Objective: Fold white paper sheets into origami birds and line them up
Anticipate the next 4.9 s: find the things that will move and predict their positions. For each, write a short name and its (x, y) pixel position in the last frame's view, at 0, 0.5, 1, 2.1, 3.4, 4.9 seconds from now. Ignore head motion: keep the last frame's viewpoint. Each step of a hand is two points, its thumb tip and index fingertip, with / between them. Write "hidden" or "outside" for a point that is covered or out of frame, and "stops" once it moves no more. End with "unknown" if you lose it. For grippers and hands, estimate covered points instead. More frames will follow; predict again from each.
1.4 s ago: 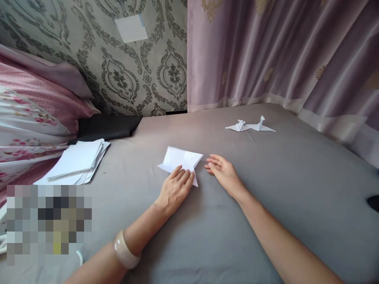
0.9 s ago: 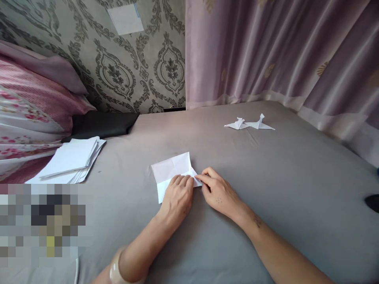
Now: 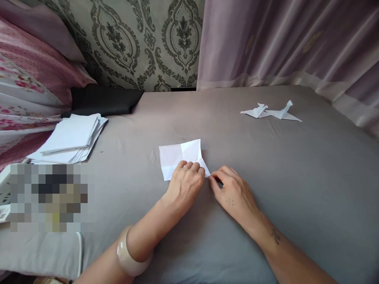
left hand: (194, 177)/(198, 180) (195, 172)/(198, 177) (193, 170)/(198, 176) (193, 170)/(197, 177) (189, 166)/(187, 170) (174, 168)/(181, 169)
right hand: (213, 177)/(211, 182) (213, 177)/(212, 181) (218, 176)/(212, 178) (221, 187)/(211, 184) (203, 194)/(201, 175) (192, 189)/(196, 171)

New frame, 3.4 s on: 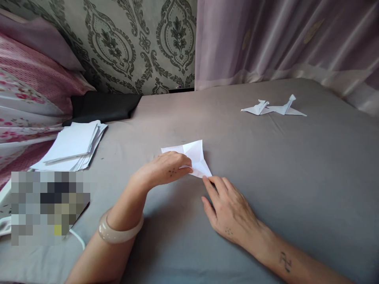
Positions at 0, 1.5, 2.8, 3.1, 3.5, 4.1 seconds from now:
partly folded white paper sheet: (188, 159) (186, 158) (186, 159) (189, 160) (202, 162) (193, 163)
left hand: (190, 169)/(187, 173) (175, 172)/(182, 174) (177, 171)/(183, 171) (182, 168)/(185, 171) (185, 177)/(193, 172) (174, 196)/(178, 190)
right hand: (206, 198)/(203, 179) (194, 194)/(197, 174) (193, 189)/(193, 172) (201, 183)/(201, 165) (205, 181)/(198, 177) (198, 183)/(194, 183)

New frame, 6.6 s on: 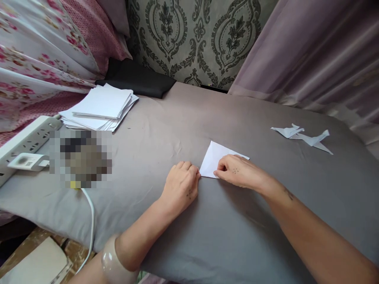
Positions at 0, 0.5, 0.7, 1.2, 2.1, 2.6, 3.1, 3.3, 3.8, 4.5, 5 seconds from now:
left hand: (198, 174)/(196, 178) (196, 175)/(203, 174) (204, 184)/(209, 185) (219, 193)/(214, 186) (221, 193)/(223, 178) (220, 192)/(223, 179) (219, 193)/(216, 188) (214, 193)/(213, 183) (199, 183)/(202, 176) (195, 175)/(198, 177) (191, 176)/(197, 177)
right hand: (218, 173)/(225, 179) (220, 175)/(225, 177) (222, 176)/(226, 176) (236, 178)/(231, 168) (227, 170)/(219, 169) (243, 180)/(241, 169) (230, 191)/(220, 176) (223, 195)/(218, 177) (218, 197)/(216, 177) (211, 196)/(210, 176) (206, 191)/(210, 175)

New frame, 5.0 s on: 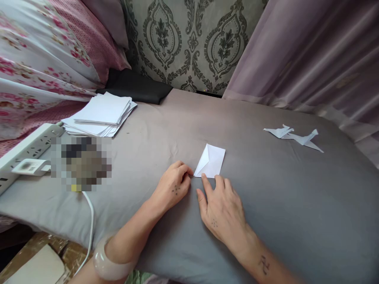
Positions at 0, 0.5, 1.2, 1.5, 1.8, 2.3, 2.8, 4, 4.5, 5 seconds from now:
partly folded white paper sheet: (210, 161) (211, 160) (211, 161) (213, 161) (216, 162) (218, 163) (211, 158) (209, 157) stops
left hand: (186, 176)/(193, 177) (196, 173)/(198, 176) (191, 174)/(201, 172) (190, 175)/(204, 167) (190, 173)/(205, 164) (220, 189)/(225, 175) (219, 181)/(222, 178) (217, 176)/(219, 179) (222, 175)/(220, 178) (222, 175)/(220, 178)
right hand: (201, 190)/(205, 174) (206, 193)/(208, 176) (216, 186)/(212, 170) (220, 180)/(215, 162) (236, 170)/(233, 161) (236, 157)/(234, 155) (244, 168)/(237, 163) (240, 182)/(235, 183) (245, 185)/(233, 180) (245, 187)/(234, 180)

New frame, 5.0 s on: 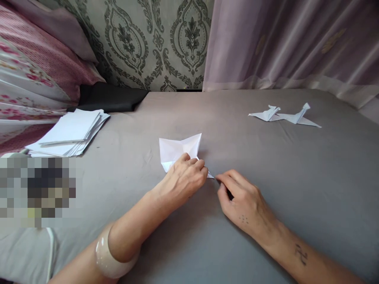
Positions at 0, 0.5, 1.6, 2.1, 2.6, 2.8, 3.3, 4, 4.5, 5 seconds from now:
left hand: (199, 175)/(198, 179) (199, 175)/(198, 179) (197, 174)/(197, 181) (185, 173)/(184, 174) (187, 165)/(183, 166) unknown
right hand: (227, 185)/(214, 179) (225, 188)/(209, 180) (221, 188)/(204, 179) (211, 193)/(202, 183) (204, 193)/(201, 177) (202, 192)/(201, 177) (198, 191)/(199, 171) (196, 190)/(197, 171) (195, 189)/(196, 172) (192, 184)/(194, 170)

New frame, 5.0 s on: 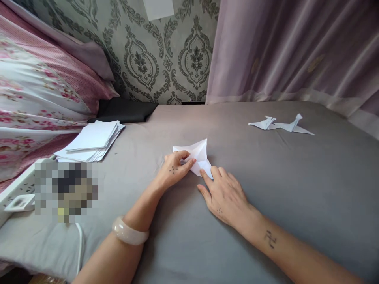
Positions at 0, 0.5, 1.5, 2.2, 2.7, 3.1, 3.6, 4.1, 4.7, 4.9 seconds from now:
partly folded white paper sheet: (194, 159) (190, 163) (201, 162) (198, 162) (197, 163) (200, 164) (201, 164) (201, 165) (199, 165) (197, 165)
left hand: (195, 160)/(192, 164) (179, 175)/(184, 177) (179, 182)/(183, 186) (181, 177)/(183, 181) (179, 180)/(189, 180) (183, 190)/(189, 192) (181, 190)/(190, 187) (185, 190)/(197, 181) (189, 190)/(203, 180) (190, 189)/(204, 179)
right hand: (202, 184)/(202, 173) (205, 181)/(201, 174) (200, 182)/(203, 189) (197, 175)/(204, 180) (199, 176)/(201, 179) (198, 177)/(203, 178) (200, 176)/(204, 177) (211, 176)/(204, 167) (197, 168)/(192, 172) (207, 165)/(200, 163)

